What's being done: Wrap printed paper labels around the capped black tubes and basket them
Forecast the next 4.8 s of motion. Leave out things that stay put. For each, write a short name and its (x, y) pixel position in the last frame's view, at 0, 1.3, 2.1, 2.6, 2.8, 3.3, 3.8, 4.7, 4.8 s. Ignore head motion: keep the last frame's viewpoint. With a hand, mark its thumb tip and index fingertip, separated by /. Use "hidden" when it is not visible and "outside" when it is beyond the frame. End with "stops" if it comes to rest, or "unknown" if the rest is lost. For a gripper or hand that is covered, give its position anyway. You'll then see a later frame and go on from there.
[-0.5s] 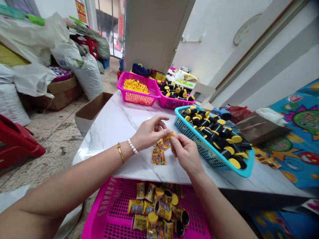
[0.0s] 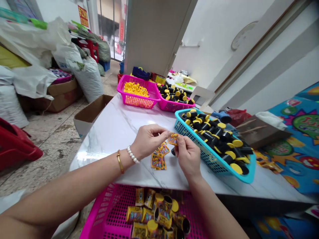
black tube with yellow cap: (173, 151) (178, 147) (176, 143) (170, 147) (171, 146) (171, 148) (173, 153) (174, 157) (171, 157)
yellow printed label: (173, 139) (166, 138) (167, 140) (166, 146) (169, 146) (168, 146) (171, 153) (173, 156) (170, 156)
left hand: (172, 134)/(171, 136) (169, 137)/(168, 139) (171, 135)/(168, 138) (178, 156)/(176, 148) (175, 146)/(175, 143) (175, 150)/(176, 145) (178, 146)/(174, 149) (178, 147)/(173, 157) (177, 145)/(171, 158)
right hand: (178, 138)/(176, 148) (184, 148)/(184, 140) (181, 144)/(184, 140) (176, 155)/(178, 146) (176, 153)/(179, 144) (174, 155)/(177, 146) (177, 157)/(179, 149) (177, 162)/(180, 158) (175, 163)/(175, 157)

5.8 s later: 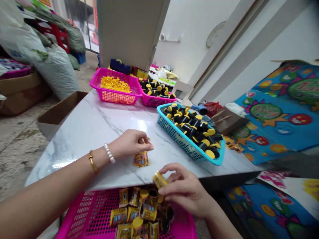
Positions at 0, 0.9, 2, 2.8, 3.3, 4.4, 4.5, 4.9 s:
black tube with yellow cap: (160, 181) (149, 204) stops
yellow printed label: (160, 181) (150, 203) stops
yellow printed label: hidden hidden (143, 141) (145, 144) (150, 137) (158, 136) (158, 137) (154, 138)
left hand: (153, 148)/(148, 147) (143, 144)/(141, 146) (142, 149)/(137, 148) (145, 145)/(143, 142) (148, 135)/(145, 135) (151, 128)/(150, 136) (151, 130)/(152, 137) (154, 140)/(150, 142)

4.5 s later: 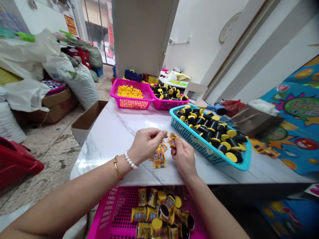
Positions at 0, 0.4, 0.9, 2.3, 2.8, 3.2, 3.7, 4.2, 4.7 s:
black tube with yellow cap: (189, 154) (189, 154) (189, 154) (173, 141) (167, 147) (163, 147) (170, 159) (183, 193) (191, 189)
yellow printed label: (172, 139) (167, 140) (161, 141) (163, 138) (162, 146) (160, 147) (169, 158) (183, 193) (188, 190)
left hand: (166, 132)/(167, 139) (169, 142)/(166, 144) (168, 142)/(163, 144) (165, 134)/(162, 138) (170, 152)/(170, 145) (169, 152)/(169, 145) (174, 150)/(173, 155) (162, 154)/(164, 154) (156, 149)/(155, 149)
right hand: (176, 137)/(172, 146) (169, 143)/(168, 151) (172, 146)/(172, 146) (175, 141)/(177, 139) (173, 152)/(172, 141) (169, 153)/(169, 146) (174, 165)/(173, 156) (192, 210)/(184, 199) (225, 154)/(226, 151)

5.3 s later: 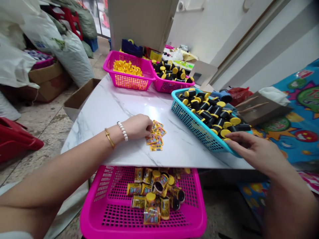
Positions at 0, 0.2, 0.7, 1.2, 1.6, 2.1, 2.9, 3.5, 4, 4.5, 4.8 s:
black tube with yellow cap: hidden hidden hidden hidden hidden hidden (180, 125) (171, 124) (165, 129) (161, 124) (166, 128)
yellow printed label: (157, 125) (157, 126) (162, 132) (170, 129) (166, 125) (162, 126) (163, 125) (163, 123) (161, 126) (159, 123) (164, 127)
left hand: (149, 134)/(148, 135) (154, 127)/(152, 127) (162, 130)/(163, 131) (166, 117)/(162, 125) (169, 124)/(167, 125) (167, 125)/(166, 130) (163, 122)/(163, 123) (164, 116)/(163, 122) (167, 128)/(167, 125) (165, 127)/(167, 124) (165, 122)/(163, 127)
right hand: (226, 141)/(227, 138) (225, 139)/(229, 138) (204, 136)/(201, 130) (176, 124)/(172, 135) (168, 127)/(167, 137) (208, 107)/(208, 105) (182, 127)/(182, 120) (170, 127)/(174, 121) (167, 134)/(171, 120) (164, 129)/(165, 124) (168, 131)/(167, 123)

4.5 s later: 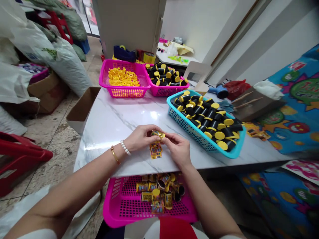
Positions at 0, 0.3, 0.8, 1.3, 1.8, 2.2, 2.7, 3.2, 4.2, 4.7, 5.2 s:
black tube with yellow cap: (159, 135) (164, 138) (165, 145) (165, 147) (163, 148) (167, 148) (168, 155) (167, 153) (184, 193) stops
yellow printed label: (158, 134) (163, 137) (164, 144) (164, 147) (162, 148) (166, 147) (168, 154) (167, 153) (184, 193) stops
left hand: (162, 139)/(164, 135) (162, 135)/(161, 137) (164, 136)/(163, 144) (164, 138)/(162, 146) (164, 136)/(159, 147) (166, 140)/(160, 152) (167, 156)/(169, 150) (170, 145)/(165, 155) (160, 140)/(158, 140) (157, 146)/(156, 142) (158, 145)/(156, 143)
right hand: (162, 140)/(163, 134) (166, 142)/(165, 134) (165, 148)/(165, 144) (167, 148)/(166, 145) (161, 152)/(158, 147) (169, 149)/(167, 147) (171, 160)/(173, 155) (169, 160)/(168, 149) (229, 153)/(227, 149) (215, 142)/(220, 141) (169, 145)/(168, 143)

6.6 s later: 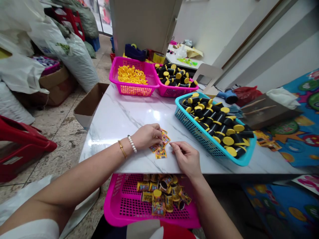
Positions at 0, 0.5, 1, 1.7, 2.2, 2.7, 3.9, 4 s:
yellow printed label: (164, 139) (172, 136) (174, 137) (171, 140) (172, 138) (169, 134) (165, 129) (166, 128)
left hand: (163, 141)/(162, 142) (168, 128)/(164, 137) (172, 135)/(168, 141) (173, 138)/(173, 137) (175, 135)/(173, 139) (170, 131)/(168, 134) (165, 125)/(164, 128) (166, 124)/(164, 129)
right hand: (174, 144)/(170, 145) (173, 137)/(169, 144) (178, 134)/(173, 140) (172, 139)/(167, 145) (174, 138)/(170, 145) (204, 116)/(204, 114) (173, 133)/(175, 127) (172, 134)/(174, 129)

